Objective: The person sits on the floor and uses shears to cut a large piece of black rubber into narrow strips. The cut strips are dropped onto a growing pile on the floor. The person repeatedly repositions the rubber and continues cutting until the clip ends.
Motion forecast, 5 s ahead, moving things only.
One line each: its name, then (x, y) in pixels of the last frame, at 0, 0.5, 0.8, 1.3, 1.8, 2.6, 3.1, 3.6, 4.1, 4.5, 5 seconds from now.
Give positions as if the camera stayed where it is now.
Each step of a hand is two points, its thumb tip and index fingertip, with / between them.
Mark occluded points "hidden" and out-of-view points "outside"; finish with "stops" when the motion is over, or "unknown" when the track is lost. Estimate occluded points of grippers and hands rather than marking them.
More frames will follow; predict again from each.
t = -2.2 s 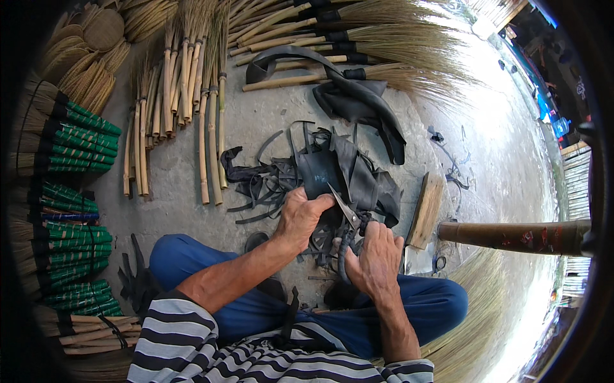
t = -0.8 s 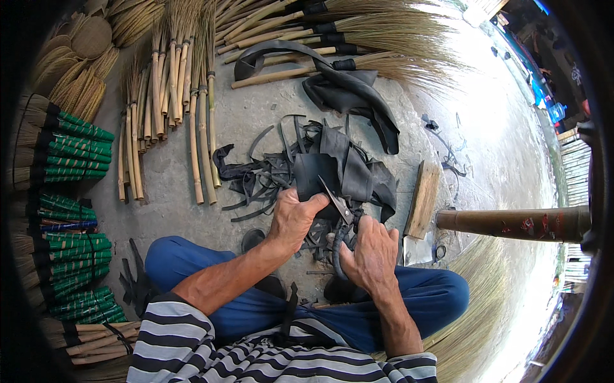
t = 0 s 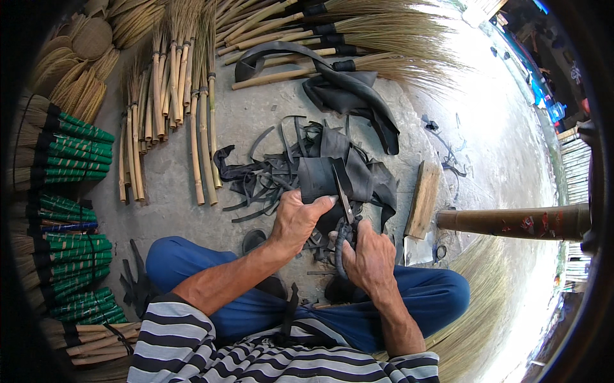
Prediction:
large shears with wrapped handles: (348, 215) (349, 216) (353, 216) (351, 217) (348, 221) (375, 213) (375, 217) (366, 220) (346, 225) stops
wide black rubber piece: (319, 178) (322, 185) (327, 188) (328, 190) (323, 188) (342, 240) (350, 237) (336, 194) (315, 166) (327, 181) (326, 183)
left hand: (332, 201)/(337, 193) (335, 206)/(340, 203) (337, 209)/(342, 208) (339, 210)/(344, 206) (332, 209)/(337, 204) (354, 239)/(358, 217) (337, 208)/(356, 228) (334, 190)/(340, 185) (316, 169)/(320, 166) (324, 187)/(329, 181) (331, 198)/(337, 188)
right hand: (342, 244)/(360, 240) (341, 240)/(360, 239) (338, 234)/(364, 235) (340, 239)/(361, 237) (339, 242)/(359, 243) (354, 233)/(357, 226) (365, 231)/(380, 227) (354, 232)/(366, 227) (333, 243)/(355, 240) (336, 243)/(359, 239) (342, 240)/(363, 237)

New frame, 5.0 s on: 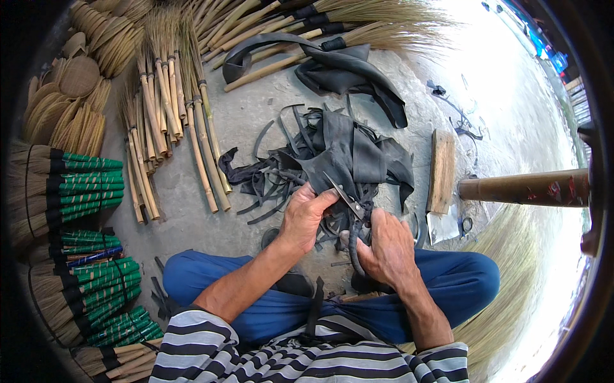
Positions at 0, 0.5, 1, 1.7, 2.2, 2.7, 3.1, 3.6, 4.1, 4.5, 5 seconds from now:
wide black rubber piece: (327, 174) (335, 179) (335, 179) (337, 188) (338, 184) (330, 174) (336, 186) (336, 183) (336, 186) (332, 175) (330, 184)
left hand: (335, 189)/(340, 177) (344, 200)/(350, 187) (334, 186)/(339, 175) (337, 191)/(344, 181) (344, 204)/(351, 192) (343, 202)/(351, 191) (343, 198)/(349, 189) (345, 201)/(352, 190) (339, 192)/(346, 182) (346, 206)/(354, 194) (337, 190)/(346, 180)
right hand: (353, 233)/(376, 226) (353, 232)/(376, 226) (352, 236)/(373, 230) (358, 242)/(377, 239) (357, 241)/(378, 234) (355, 232)/(378, 225) (357, 241)/(379, 241) (355, 237)/(378, 227) (360, 242)/(378, 239) (355, 236)/(378, 226) (358, 244)/(378, 238)

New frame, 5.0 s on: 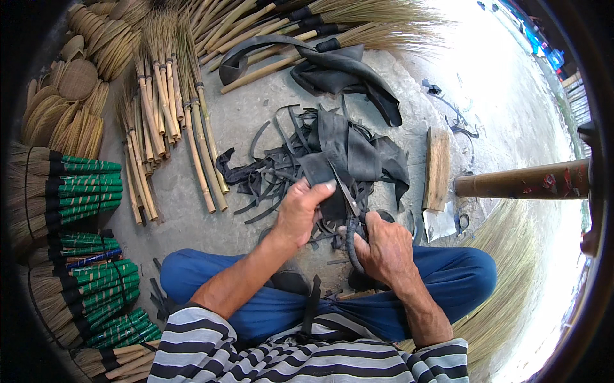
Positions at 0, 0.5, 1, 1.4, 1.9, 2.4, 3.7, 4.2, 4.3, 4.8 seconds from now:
wide black rubber piece: (323, 180) (328, 176) (323, 170) (316, 170) (321, 175) (322, 178) (327, 198) (326, 207) stops
left hand: (330, 186)/(338, 176) (335, 194)/(342, 183) (335, 193)/(340, 183) (325, 182)/(331, 174) (325, 183)/(332, 175) (329, 190)/(336, 182) (328, 189)/(332, 183) (329, 194)/(333, 190) (331, 194)/(335, 191) (326, 190)/(329, 185)

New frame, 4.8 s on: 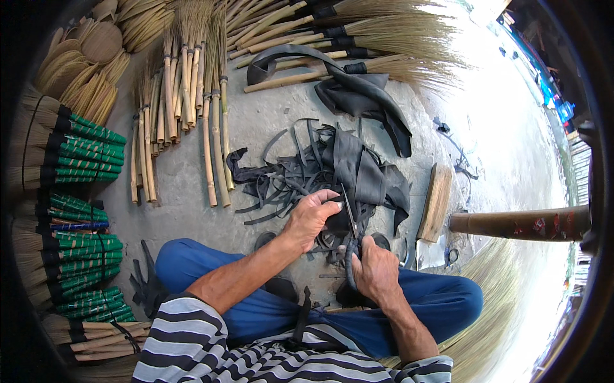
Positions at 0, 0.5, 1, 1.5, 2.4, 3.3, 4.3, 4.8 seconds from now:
large shears with wrapped handles: (353, 232) (347, 235) (405, 218) (364, 245) (361, 244) (347, 253) stops
wide black rubber piece: (337, 216) (335, 231) (370, 239) (337, 241) (322, 192) (332, 218) (330, 217) (332, 225)
left hand: (340, 204)/(343, 200) (341, 206)/(345, 201) (349, 274)/(352, 263) (333, 232)/(339, 232) (317, 201)/(321, 198) (328, 224)/(332, 224) (334, 240)/(343, 231) (331, 236)/(339, 229)
right hand: (350, 258)/(366, 254) (350, 258)/(362, 246) (382, 234)/(390, 231) (355, 261)/(364, 254) (346, 263)/(363, 260) (338, 275)/(360, 269) stops

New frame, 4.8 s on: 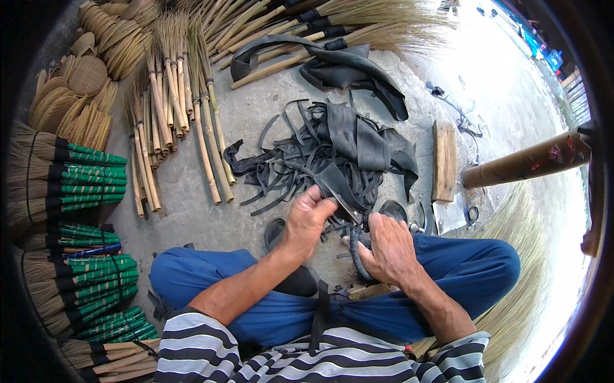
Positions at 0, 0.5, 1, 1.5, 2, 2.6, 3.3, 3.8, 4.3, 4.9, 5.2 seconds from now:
left hand: (335, 198)/(342, 190) (325, 192)/(330, 187) (334, 201)/(341, 194) (336, 204)/(344, 195) (336, 202)/(343, 196) (325, 189)/(329, 187) (326, 193)/(330, 186) (334, 203)/(339, 194) stops
right hand: (350, 239)/(375, 229) (348, 246)/(373, 239) (351, 247)/(376, 240) (350, 245)/(376, 238) (352, 243)/(376, 231) (357, 246)/(374, 238) (352, 248)/(375, 241) (354, 247)/(377, 241) (356, 247)/(376, 235) (358, 247)/(375, 233) (357, 248)/(375, 241)

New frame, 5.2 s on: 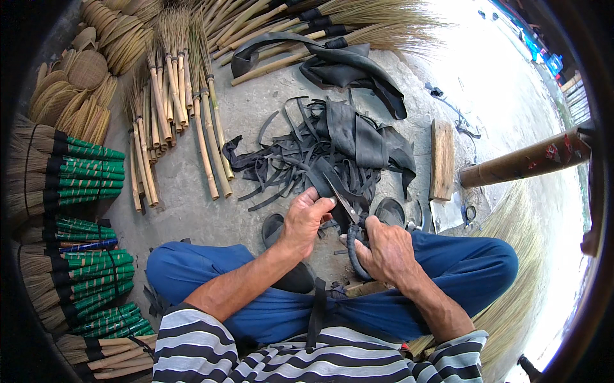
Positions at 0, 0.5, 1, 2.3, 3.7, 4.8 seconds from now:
large shears with wrapped handles: (354, 218) (354, 217) (354, 216) (365, 207) (556, 199) (522, 188)
left hand: (331, 198)/(336, 191) (336, 201)/(343, 192) (332, 196)/(335, 189) (323, 174)/(325, 169) (265, 257)/(286, 228) (212, 247)/(232, 221)
right hand: (354, 243)/(373, 236) (354, 239)/(374, 229) (353, 239)/(373, 229) (364, 232)/(381, 228) (542, 165)/(511, 158) (504, 220)/(477, 205)

